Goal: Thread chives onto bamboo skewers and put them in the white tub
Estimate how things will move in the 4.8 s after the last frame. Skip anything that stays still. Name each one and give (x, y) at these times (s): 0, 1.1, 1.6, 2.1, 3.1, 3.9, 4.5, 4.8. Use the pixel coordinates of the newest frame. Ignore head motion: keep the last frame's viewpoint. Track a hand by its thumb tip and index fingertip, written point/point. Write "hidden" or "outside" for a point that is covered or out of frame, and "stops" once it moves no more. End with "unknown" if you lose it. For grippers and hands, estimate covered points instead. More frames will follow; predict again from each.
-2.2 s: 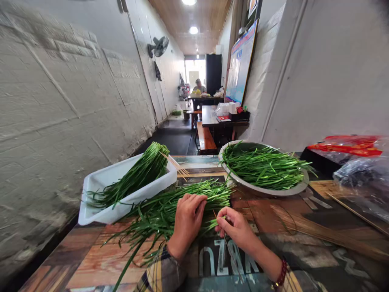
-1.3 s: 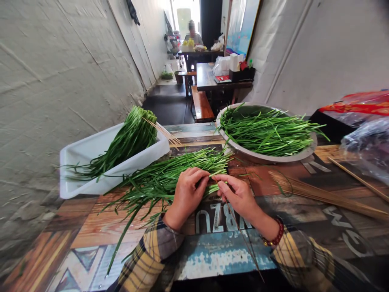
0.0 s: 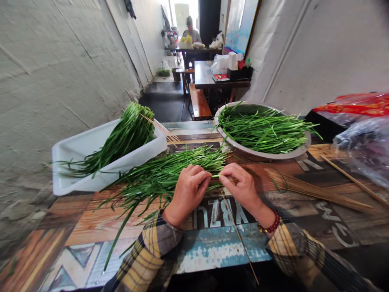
thin bamboo skewer: (238, 230) (236, 228) (236, 230) (236, 229) (246, 227) hidden hidden hidden
right hand: (222, 176)/(219, 180) (219, 174)/(219, 180) (218, 178)/(220, 182) (217, 183)/(215, 184) (217, 181)/(212, 176) stops

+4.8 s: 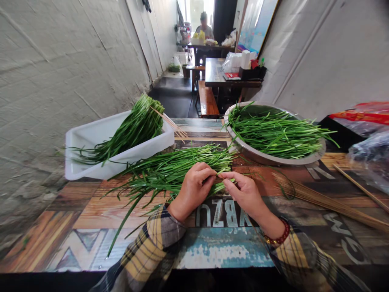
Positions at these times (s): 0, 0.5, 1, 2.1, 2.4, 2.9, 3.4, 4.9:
small bunch of green chives: (216, 188) (217, 188) (215, 188) (215, 189) (216, 190) (216, 189) (216, 187) (208, 196)
left hand: (215, 176)/(219, 178) (215, 175)/(219, 176) (214, 174)/(219, 176) (215, 175)/(218, 177) (214, 174)/(219, 176) (215, 176)/(220, 177) (215, 176)/(219, 179) (208, 171)/(208, 173)
right hand: (224, 180)/(218, 177) (224, 181)/(218, 178) (224, 182)/(218, 177) (224, 182)/(217, 177) (224, 182)/(217, 176) (224, 182)/(218, 177) (224, 182)/(221, 170) (221, 188)/(218, 185)

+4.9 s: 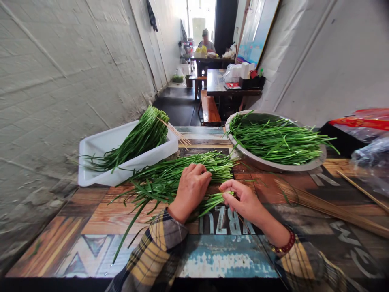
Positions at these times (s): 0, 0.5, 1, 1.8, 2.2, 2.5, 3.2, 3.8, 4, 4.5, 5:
small bunch of green chives: (211, 202) (212, 199) (214, 198) stops
left hand: (211, 177)/(211, 179) (210, 175)/(210, 179) (214, 178)/(217, 177) (218, 181)/(219, 186) stops
right hand: (223, 194)/(221, 191) (223, 192)/(220, 189) (227, 192)/(223, 188) (227, 190)/(220, 185) (227, 190)/(220, 185) (227, 190)/(220, 186) (226, 191)/(220, 186) (226, 190)/(219, 185) (226, 190)/(219, 185) (226, 190)/(220, 186) (226, 191)/(221, 179)

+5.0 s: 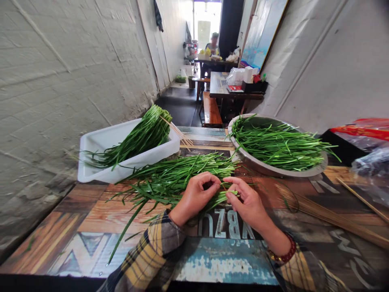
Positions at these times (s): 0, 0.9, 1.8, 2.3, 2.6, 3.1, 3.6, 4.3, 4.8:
thin bamboo skewer: hidden hidden (258, 246) (258, 247) (258, 242) (259, 238) hidden hidden hidden
small bunch of green chives: (216, 199) (218, 198) (212, 205) (214, 204) (218, 196) (222, 191) (223, 193) stops
left hand: (220, 185)/(221, 188) (221, 186)/(223, 190) (212, 178)/(217, 177) (214, 183)/(215, 188) (211, 180)/(215, 183) (218, 182)/(222, 184) (220, 183)/(223, 185) stops
right hand: (227, 194)/(223, 182) (227, 193)/(225, 186) (224, 198)/(222, 197) (224, 198)/(223, 197) (229, 191)/(226, 189) (232, 188)/(226, 184) (232, 190)/(224, 185) (231, 190)/(224, 185) (230, 190)/(227, 176)

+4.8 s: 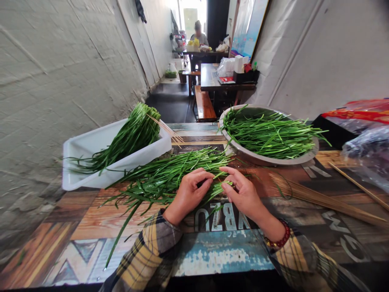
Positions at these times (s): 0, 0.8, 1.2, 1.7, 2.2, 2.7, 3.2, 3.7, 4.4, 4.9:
thin bamboo skewer: hidden (254, 229) (253, 233) (252, 239) (251, 234) (255, 230) (254, 232) (254, 231) hidden hidden
small bunch of green chives: (215, 190) (217, 188) (209, 199) (207, 207) (207, 198) (213, 186) stops
left hand: (212, 180)/(218, 181) (216, 184)/(220, 186) (207, 178)/(212, 177) (208, 178)/(209, 180) (205, 176)/(207, 179) (208, 178)/(212, 173) (211, 178)/(214, 178) (211, 178)/(216, 178) stops
right hand: (223, 184)/(219, 171) (222, 183)/(223, 181) (220, 192)/(217, 191) (219, 201)/(216, 201) (216, 191)/(214, 188) (221, 182)/(218, 179) (222, 183)/(217, 180) (221, 184)/(216, 181) (222, 184)/(215, 180) (221, 184)/(218, 171)

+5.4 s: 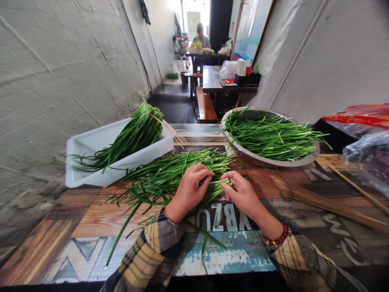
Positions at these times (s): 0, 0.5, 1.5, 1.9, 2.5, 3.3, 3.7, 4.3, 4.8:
left hand: (211, 177)/(216, 178) (212, 175)/(218, 169) (215, 179)/(217, 180) (213, 179)/(218, 179) (212, 178)/(218, 178) (213, 178)/(219, 178) (213, 178)/(220, 179) (213, 179)/(220, 180) (220, 184)/(223, 181)

